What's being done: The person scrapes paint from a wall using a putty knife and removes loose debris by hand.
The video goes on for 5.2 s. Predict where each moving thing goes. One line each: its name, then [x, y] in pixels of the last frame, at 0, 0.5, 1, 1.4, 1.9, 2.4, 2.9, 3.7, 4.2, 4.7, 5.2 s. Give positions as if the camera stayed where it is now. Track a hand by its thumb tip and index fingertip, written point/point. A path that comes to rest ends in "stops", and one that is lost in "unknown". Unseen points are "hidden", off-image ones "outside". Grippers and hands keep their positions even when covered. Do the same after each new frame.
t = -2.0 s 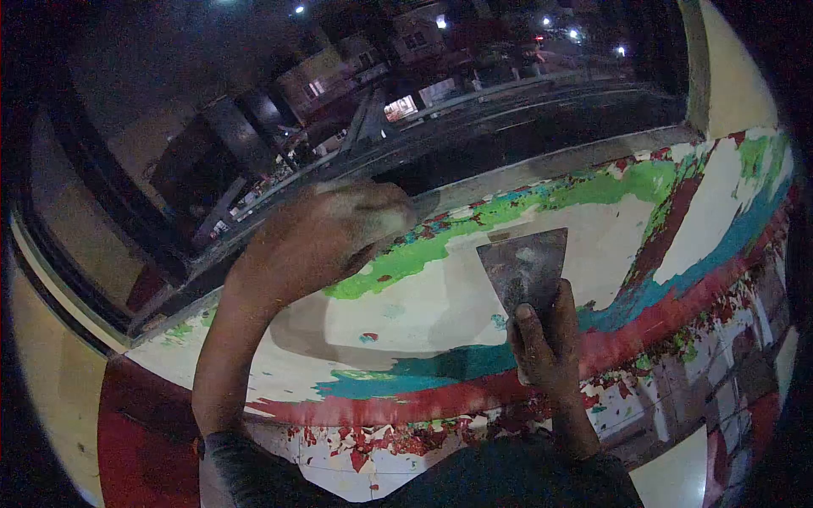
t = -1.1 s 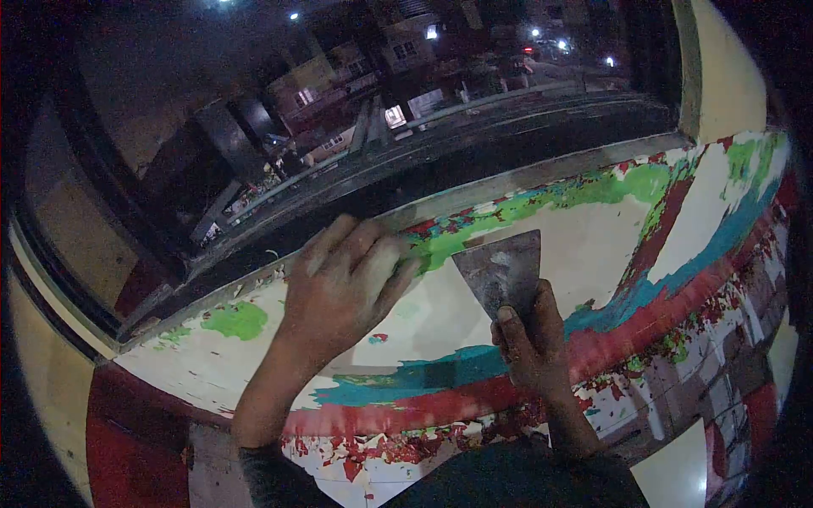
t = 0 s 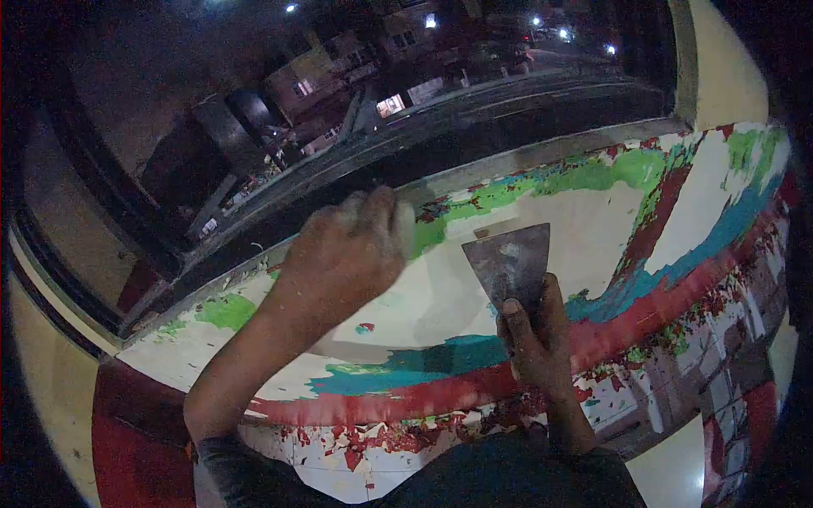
metal putty knife: [514, 290] [520, 293] [518, 293] [516, 294] [508, 302] [487, 251] [479, 231] [481, 232] [483, 236] [479, 237] [502, 253]
left hand: [388, 237]/[386, 212] [384, 226]/[384, 207] [387, 221]/[381, 211] [389, 206]/[380, 204] [388, 203]/[377, 201] [396, 209]/[385, 203] [380, 205]/[370, 206] [325, 214]/[332, 217] [306, 213]/[312, 214] [354, 251]/[343, 235] [340, 302]/[347, 289]
right hand: [512, 300]/[516, 292] [517, 303]/[521, 293] [515, 305]/[520, 293] [515, 304]/[517, 294] [507, 320]/[513, 304] [483, 265]/[490, 241] [472, 243]/[477, 222] [474, 241]/[481, 225] [475, 245]/[482, 228] [474, 245]/[478, 231] [498, 263]/[504, 252]

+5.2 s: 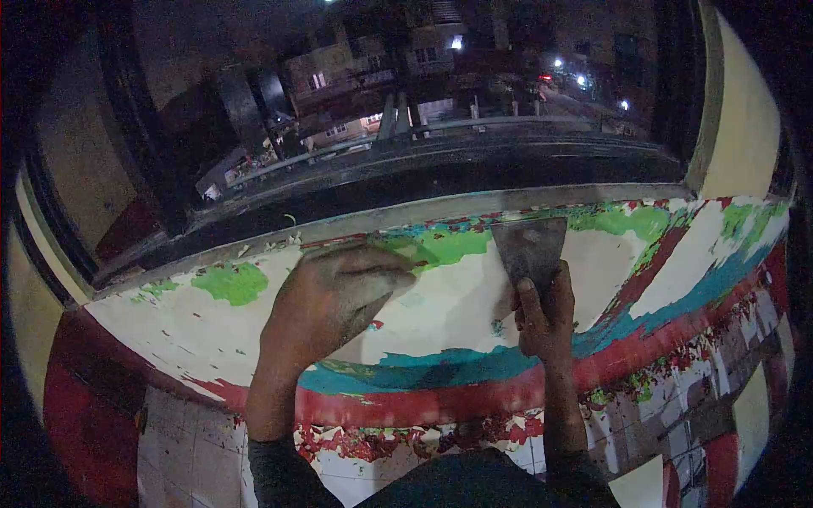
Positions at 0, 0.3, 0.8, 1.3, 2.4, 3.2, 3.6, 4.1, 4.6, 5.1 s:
metal putty knife: [531, 273] [520, 307] [519, 310] [496, 328] [452, 299] [449, 301] [445, 314] stops
left hand: [389, 290]/[402, 279] [426, 298]/[417, 261] [470, 325]/[476, 302] [485, 318]/[483, 317] [432, 289]/[445, 290] [430, 294]/[440, 295] [430, 301]/[441, 302] [427, 306]/[432, 309] [423, 308]/[424, 307] [428, 307]/[429, 313]
right hand: [527, 281]/[531, 273] [517, 316]/[523, 308] [518, 321]/[521, 312] [493, 355]/[496, 332] [456, 352]/[471, 314] [448, 356]/[461, 322] [444, 364]/[464, 328] [441, 367]/[461, 331] stops

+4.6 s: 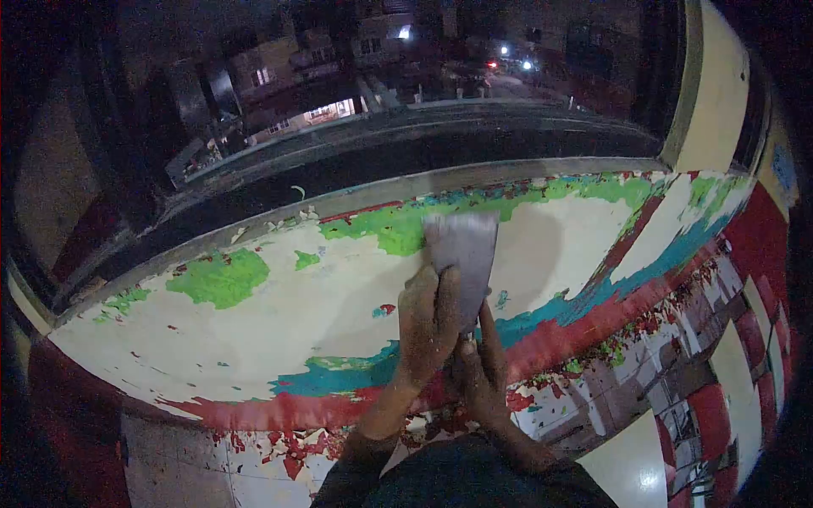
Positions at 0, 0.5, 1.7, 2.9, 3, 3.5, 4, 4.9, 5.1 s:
metal putty knife: [464, 286] [468, 288] [470, 285] [460, 250] [463, 273] [449, 261] [447, 262] [440, 268] [437, 267]
left hand: [451, 282]/[447, 282] [456, 280]/[452, 288] [458, 269]/[451, 266] [447, 243]/[447, 244] [449, 262]/[448, 262] [432, 255]/[437, 273] [430, 260]/[429, 266] [424, 261]/[428, 273] [425, 261]/[425, 276]
right hand: [471, 343]/[476, 305] [474, 341]/[482, 303] [476, 334]/[485, 300] [470, 323]/[477, 286] [472, 337]/[482, 295] [458, 335]/[471, 296] [456, 333]/[467, 293] [454, 343]/[466, 300] [451, 340]/[466, 296]

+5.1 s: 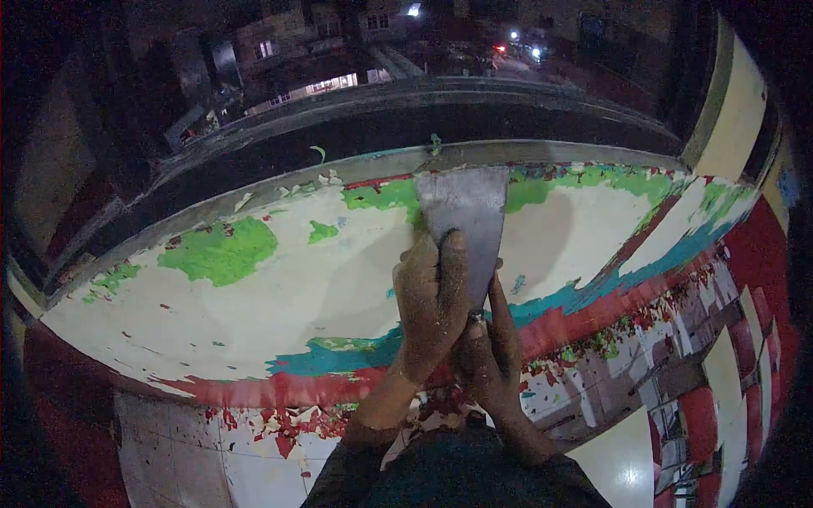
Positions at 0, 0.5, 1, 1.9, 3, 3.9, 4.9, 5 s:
metal putty knife: [469, 248] [461, 248] [447, 254] [423, 272] [419, 271] [417, 253] [403, 250] [402, 275]
left hand: [460, 241]/[457, 257] [448, 239]/[453, 254] [430, 245]/[432, 253] [409, 268]/[401, 271] [403, 263]/[410, 274] [402, 253]/[408, 261] [386, 252]/[390, 261] [382, 257]/[392, 266]
right hand: [480, 328]/[493, 280] [471, 330]/[484, 281] [457, 335]/[472, 284] [431, 348]/[447, 297] [428, 347]/[449, 296] [427, 344]/[446, 293] [413, 342]/[433, 290] [410, 345]/[434, 291]

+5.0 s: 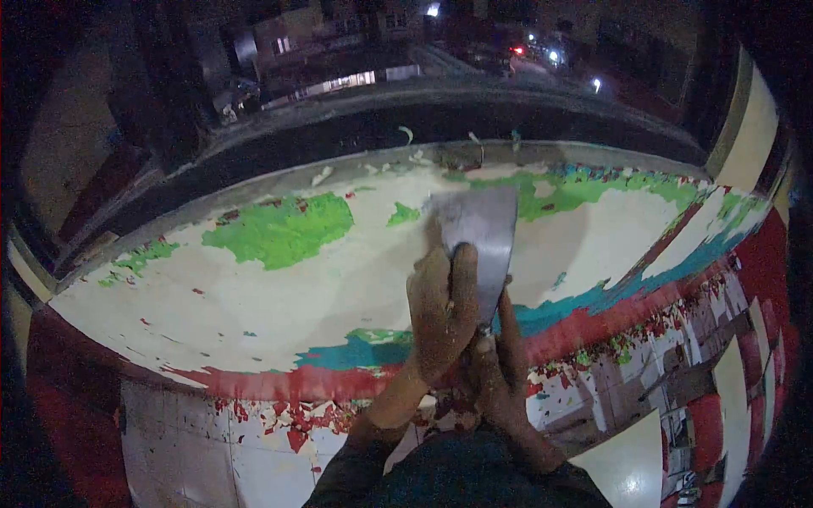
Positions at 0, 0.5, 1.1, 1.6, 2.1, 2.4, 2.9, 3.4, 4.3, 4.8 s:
metal putty knife: [480, 262] [489, 256] [499, 264] [504, 264] [500, 264] [494, 258] [489, 252] [544, 267] [606, 291] [554, 307]
left hand: [470, 242]/[469, 254] [476, 238]/[473, 254] [491, 251]/[485, 260] [499, 247]/[491, 268] [494, 250]/[490, 265] [485, 241]/[480, 260] [479, 240]/[471, 254] [464, 184]/[459, 152] [473, 184]/[483, 145] [463, 168]/[455, 156]
right hand: [486, 331]/[503, 280] [496, 335]/[508, 287] [502, 330]/[517, 286] [509, 331]/[518, 289] [507, 335]/[519, 291] [500, 327]/[513, 282] [493, 320]/[505, 273] [549, 330]/[556, 293] [609, 343]/[607, 316] [549, 369]/[566, 333]

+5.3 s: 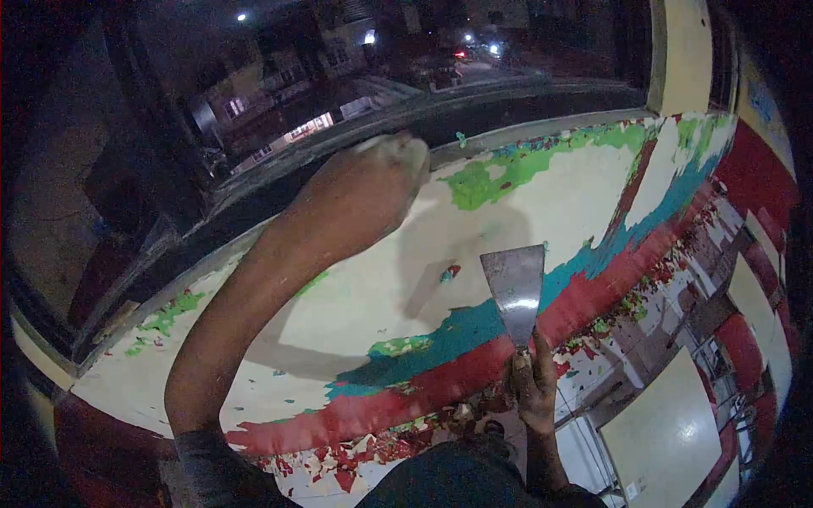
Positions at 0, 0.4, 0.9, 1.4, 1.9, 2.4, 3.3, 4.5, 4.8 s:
metal putty knife: [517, 301] [511, 269] [504, 260] [546, 196] [570, 198] [559, 200] [482, 244] [452, 265] [438, 263]
left hand: [417, 174]/[403, 170] [409, 180]/[405, 169] [433, 158]/[427, 153] [475, 183]/[499, 151] [478, 199]/[473, 150] [386, 223]/[381, 187] [386, 223]/[374, 225] [420, 251]/[424, 269] [403, 247]/[409, 268]
right hand: [520, 361]/[531, 325] [521, 324]/[528, 293] [522, 311]/[518, 283] [545, 254]/[545, 232] [560, 253]/[567, 232] [553, 268]/[561, 242] [504, 297]/[493, 277] [472, 315]/[458, 301] [458, 320]/[445, 309]

